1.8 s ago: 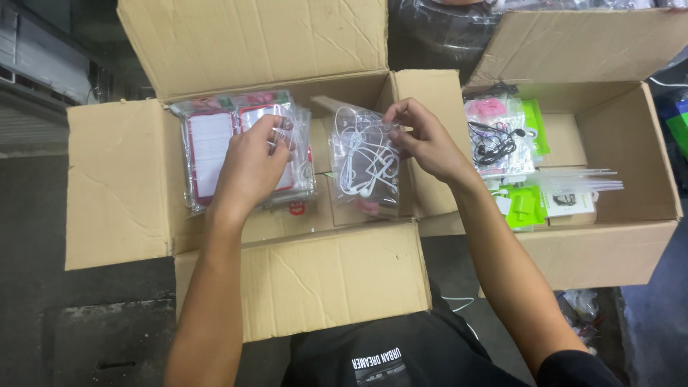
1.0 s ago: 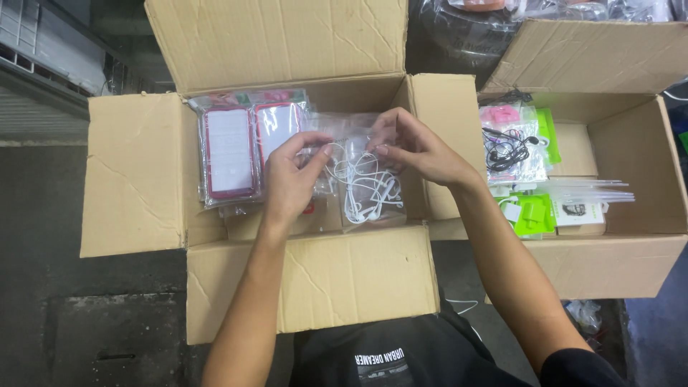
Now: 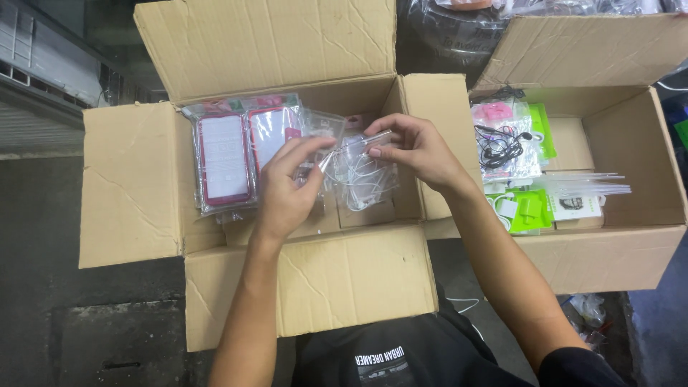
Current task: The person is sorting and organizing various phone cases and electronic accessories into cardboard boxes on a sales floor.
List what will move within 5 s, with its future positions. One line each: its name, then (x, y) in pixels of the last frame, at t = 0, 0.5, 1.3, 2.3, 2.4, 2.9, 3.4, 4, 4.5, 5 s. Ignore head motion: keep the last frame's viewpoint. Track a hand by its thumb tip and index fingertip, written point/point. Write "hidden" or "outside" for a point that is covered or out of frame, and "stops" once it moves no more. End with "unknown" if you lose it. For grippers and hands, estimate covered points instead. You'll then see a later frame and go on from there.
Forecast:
clear bag of white earphones: (364, 172) (365, 170) (354, 175) (358, 172) (360, 172) (358, 162) (352, 163) (351, 158) (352, 163) (353, 150)
clear plastic sleeve with printed text: (320, 138) (326, 136) (266, 161) (269, 173) (269, 172) (268, 169) (273, 181) (282, 181) (288, 174) (322, 165)
left hand: (320, 162)/(329, 140) (339, 157)/(336, 148) (264, 160)/(266, 145) (269, 170)/(271, 155) (269, 171)/(270, 156) (266, 173)/(269, 160) (274, 173)/(277, 162) (278, 175)/(281, 163) (290, 175)/(284, 143) (330, 169)/(314, 129)
right hand: (374, 151)/(369, 133) (373, 160)/(367, 142) (349, 148)/(347, 145) (368, 164)/(349, 148) (367, 159)/(350, 144) (354, 126)/(359, 122) (346, 147)/(339, 121) (346, 173)/(344, 126) (344, 159)/(328, 132) (361, 184)/(355, 176)

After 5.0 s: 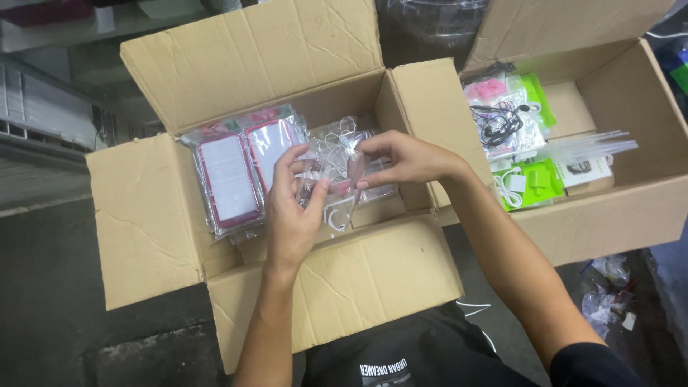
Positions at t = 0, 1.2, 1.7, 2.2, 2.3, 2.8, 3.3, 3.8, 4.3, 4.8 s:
clear plastic sleeve with printed text: (317, 177) (478, 147) (498, 137) (508, 166) (516, 172) (530, 173) (532, 181) (483, 170) stops
clear bag with pink charm: (356, 177) (488, 154) (503, 154) (521, 188) (526, 193) (549, 206) (565, 206) (514, 169) (514, 168) (504, 170)
left hand: (326, 181)/(304, 143) (466, 159)/(457, 141) (504, 152)/(491, 130) (513, 170)/(509, 146) (518, 173)/(515, 151) (553, 173)/(535, 155) (547, 176)/(542, 168) (467, 167)/(461, 155) (477, 170)/(457, 141) (465, 175)/(461, 156)
right hand: (359, 191)/(352, 182) (504, 165)/(497, 151) (527, 172)/(527, 149) (554, 196)/(528, 124) (544, 192)/(529, 130) (533, 184)/(543, 169) (544, 183)/(555, 171) (537, 161)/(537, 139) (497, 209)/(512, 125) (499, 204)/(498, 133)

